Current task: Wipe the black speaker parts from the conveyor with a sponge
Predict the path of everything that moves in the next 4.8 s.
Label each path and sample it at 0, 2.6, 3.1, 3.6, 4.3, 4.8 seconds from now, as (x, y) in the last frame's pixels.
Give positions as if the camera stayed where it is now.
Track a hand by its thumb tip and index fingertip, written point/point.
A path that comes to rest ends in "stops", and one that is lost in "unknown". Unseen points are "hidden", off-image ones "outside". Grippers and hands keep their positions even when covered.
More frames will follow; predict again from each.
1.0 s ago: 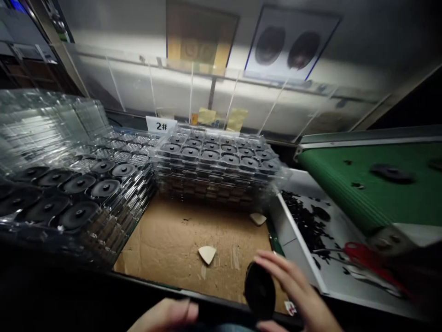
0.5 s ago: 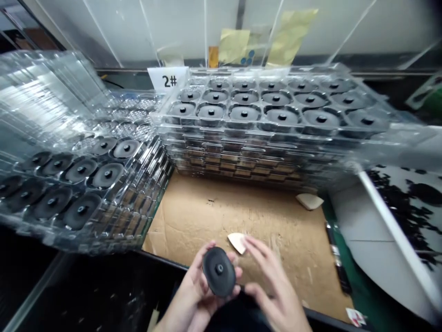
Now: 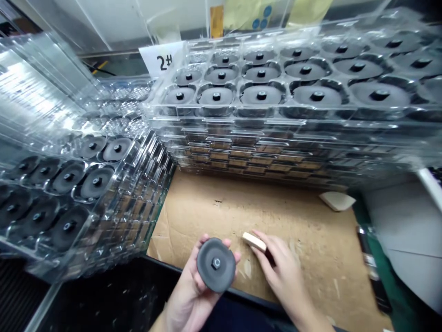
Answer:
black oval speaker part: hidden hidden hidden outside outside (212, 261)
white triangular sponge: (254, 242) (256, 252) (256, 252) (256, 252) (256, 252) (252, 257)

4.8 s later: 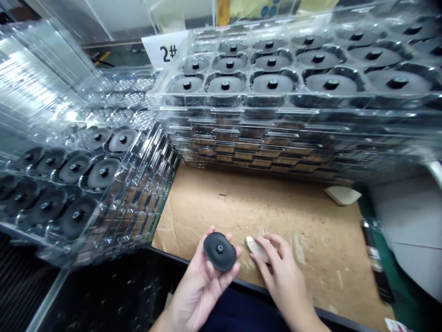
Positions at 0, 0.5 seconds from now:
black oval speaker part: (220, 251) (244, 273)
white triangular sponge: (257, 249) (234, 277)
left hand: (210, 258)/(214, 232) (241, 289)/(239, 249)
right hand: (256, 254)/(252, 240) (264, 294)/(243, 275)

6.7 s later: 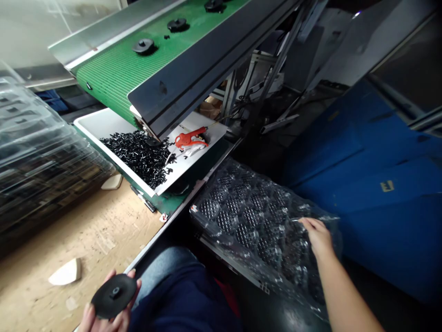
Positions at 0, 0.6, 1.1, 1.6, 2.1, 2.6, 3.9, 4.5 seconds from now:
black oval speaker part: hidden hidden (106, 306) outside outside (60, 274) (116, 205) (124, 204)
small clear plastic piece: (297, 223) (301, 225) (272, 209) (141, 234) (121, 185) hidden hidden hidden
right hand: (303, 216)/(305, 213) (312, 216)/(309, 214) (283, 201)/(280, 204) (147, 218)/(147, 219) (119, 186)/(122, 184) (122, 187)/(122, 187) unknown

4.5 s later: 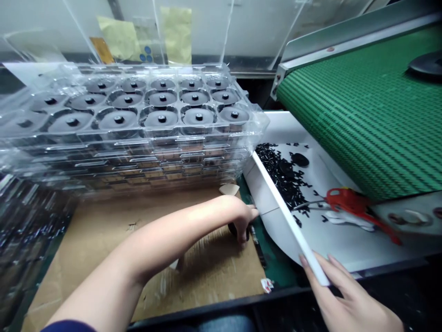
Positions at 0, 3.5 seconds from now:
black oval speaker part: (238, 231) outside
left hand: (242, 250)/(255, 223) outside
right hand: (310, 265)/(302, 257) (203, 298)/(203, 267)

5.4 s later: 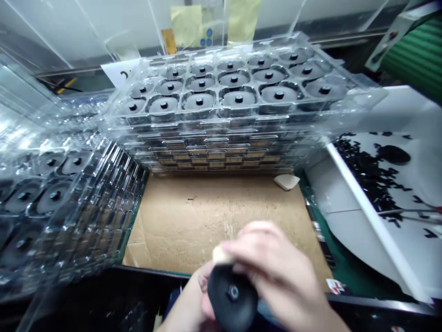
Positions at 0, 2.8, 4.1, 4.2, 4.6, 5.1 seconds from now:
white triangular sponge: (222, 254) hidden (189, 302) (233, 238) (244, 244) (246, 242)
right hand: (245, 264)/(228, 258) (222, 313)/(197, 305) outside/(189, 329) (234, 250)/(222, 240) (255, 265)/(247, 248) (244, 329)/(236, 318)

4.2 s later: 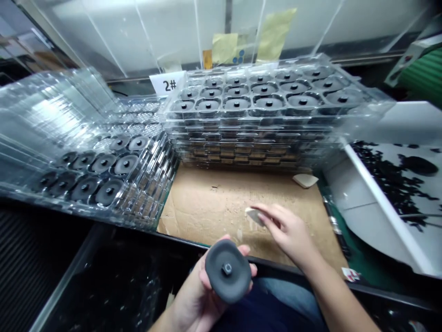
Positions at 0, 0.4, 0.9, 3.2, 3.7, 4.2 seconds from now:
black oval speaker part: (227, 270) (226, 263) (237, 263) hidden hidden hidden
black oval speaker part: hidden hidden hidden outside (392, 219) (253, 269)
white triangular sponge: (254, 216) (262, 224) stops
left hand: (210, 272)/(226, 239) (205, 254)/(229, 237) (246, 292)/(217, 226) unknown
right hand: (258, 217)/(247, 211) (274, 233)/(268, 222) (266, 269)/(259, 263) outside (402, 236)/(382, 161) (267, 261)/(254, 234)

